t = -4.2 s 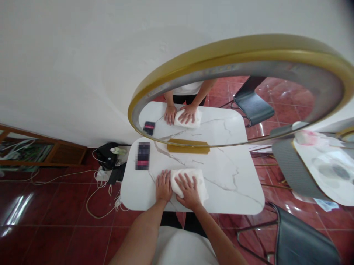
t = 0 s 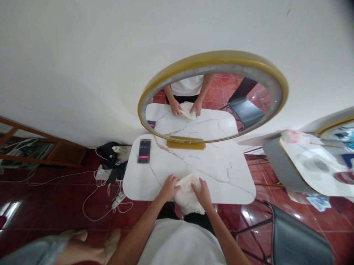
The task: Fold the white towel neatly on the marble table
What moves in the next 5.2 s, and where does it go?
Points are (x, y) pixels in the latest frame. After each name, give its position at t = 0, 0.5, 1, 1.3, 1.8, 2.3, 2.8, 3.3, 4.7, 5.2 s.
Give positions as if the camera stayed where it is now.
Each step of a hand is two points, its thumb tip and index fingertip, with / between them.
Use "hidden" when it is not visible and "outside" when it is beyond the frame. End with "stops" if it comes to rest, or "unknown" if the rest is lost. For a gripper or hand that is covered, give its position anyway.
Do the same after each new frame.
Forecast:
white towel: (189, 192) (187, 184) (179, 192) (188, 196) (180, 188) (181, 186) (156, 186) (158, 182) (185, 168) (185, 166)
left hand: (180, 186)/(180, 183) (179, 193)/(185, 184) (183, 194)/(183, 190) (177, 196)/(172, 191) (156, 179)/(158, 174) (171, 191)/(174, 179) (140, 191)/(145, 180) (146, 184)/(148, 174) (175, 168)/(176, 159) (175, 165)/(177, 155)
right hand: (193, 184)/(197, 178) (198, 178)/(196, 171) (194, 193)/(189, 188) (210, 182)/(208, 184) (206, 178)/(207, 170) (180, 196)/(180, 178) (155, 199)/(155, 179) (161, 191)/(159, 176) (182, 172)/(180, 160) unknown

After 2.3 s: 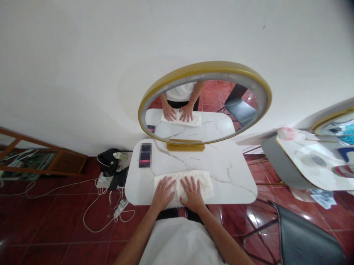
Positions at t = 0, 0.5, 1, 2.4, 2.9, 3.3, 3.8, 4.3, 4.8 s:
white towel: (183, 188) (158, 190) (160, 185) (186, 170) (186, 168) (186, 165) (188, 174) (192, 189) (205, 188)
left hand: (173, 193)/(176, 181) (143, 195)/(148, 184) (149, 187)/(150, 177) (176, 171)/(177, 161) (177, 167)/(178, 158) unknown
right hand: (182, 198)/(182, 180) (158, 203)/(157, 182) (164, 194)/(161, 179) (183, 174)/(181, 162) unknown

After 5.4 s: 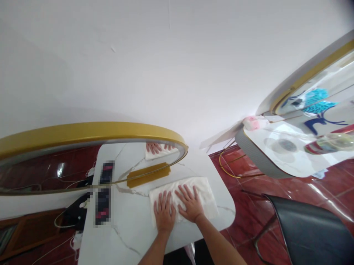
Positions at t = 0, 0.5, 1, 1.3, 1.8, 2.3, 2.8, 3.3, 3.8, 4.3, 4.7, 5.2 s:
white towel: (183, 201) (182, 188) (192, 179) (195, 172) (195, 165) (197, 168) (201, 184) (200, 216) (168, 228) (159, 227) (154, 211) (154, 202)
left hand: (171, 205)/(170, 193) (169, 193)/(169, 182) (184, 182)/(181, 172) (187, 174)/(185, 164) (185, 167)/(182, 158) (186, 169)/(183, 159) (190, 183)/(189, 172) (189, 216)/(188, 202) (155, 236)/(156, 220) (147, 233)/(146, 218) (143, 216)/(142, 203) (144, 209)/(143, 196)
right hand: (181, 205)/(176, 191) (179, 192)/(174, 179) (190, 179)/(187, 168) (191, 173)/(190, 162) (189, 165)/(187, 154) (191, 167)/(189, 157) (199, 183)/(196, 171) (199, 217)/(197, 201) (167, 234)/(166, 217) (159, 229)/(154, 214) (155, 213)/(149, 200) (154, 205)/(149, 192)

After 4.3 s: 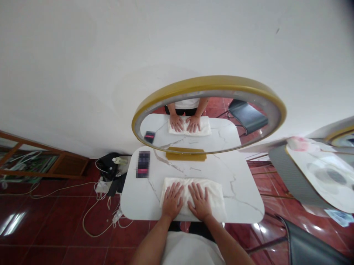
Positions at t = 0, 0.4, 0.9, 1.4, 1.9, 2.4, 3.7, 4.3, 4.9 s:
white towel: (193, 198) (190, 184) (190, 178) (191, 178) (190, 192) (178, 201) (182, 197) (188, 180) (189, 178)
left hand: (181, 198)/(184, 187) (179, 185)/(181, 174) (180, 179)/(181, 169) (180, 180)/(182, 169) (178, 192)/(180, 181) (164, 202)/(168, 190) (170, 194)/(172, 183) (177, 182)/(179, 171) (178, 179)/(180, 169)
right hand: (191, 201)/(190, 187) (188, 187)/(187, 174) (188, 180)/(187, 168) (188, 181)/(187, 169) (188, 194)/(187, 181) (176, 202)/(174, 188) (181, 197)/(179, 184) (187, 184)/(185, 172) (186, 181)/(186, 169)

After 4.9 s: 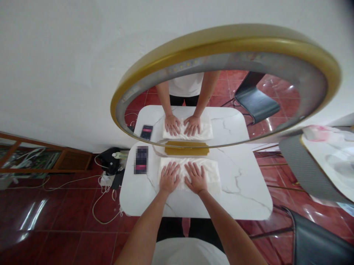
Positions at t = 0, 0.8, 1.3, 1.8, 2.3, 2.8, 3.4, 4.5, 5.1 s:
white towel: (190, 174) (193, 187) (197, 200) (203, 189) (208, 178) (209, 171) (215, 176) (237, 175) (234, 160)
right hand: (187, 177)/(186, 165) (191, 189)/(189, 177) (195, 201)/(192, 188) (201, 194)/(197, 181) unknown

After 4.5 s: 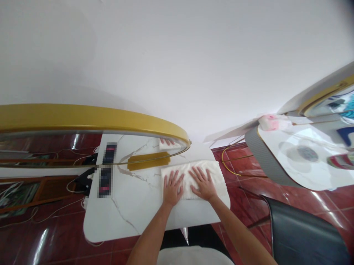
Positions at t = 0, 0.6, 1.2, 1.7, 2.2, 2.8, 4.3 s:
white towel: (194, 180) (191, 166) (184, 170) (195, 200) (182, 214) (150, 209) (148, 188)
left hand: (181, 186)/(184, 175) (182, 173)/(179, 163) (177, 179)/(173, 170) (183, 204)/(184, 192) (169, 221)/(172, 209) (138, 215)/(140, 204) (138, 191)/(140, 181)

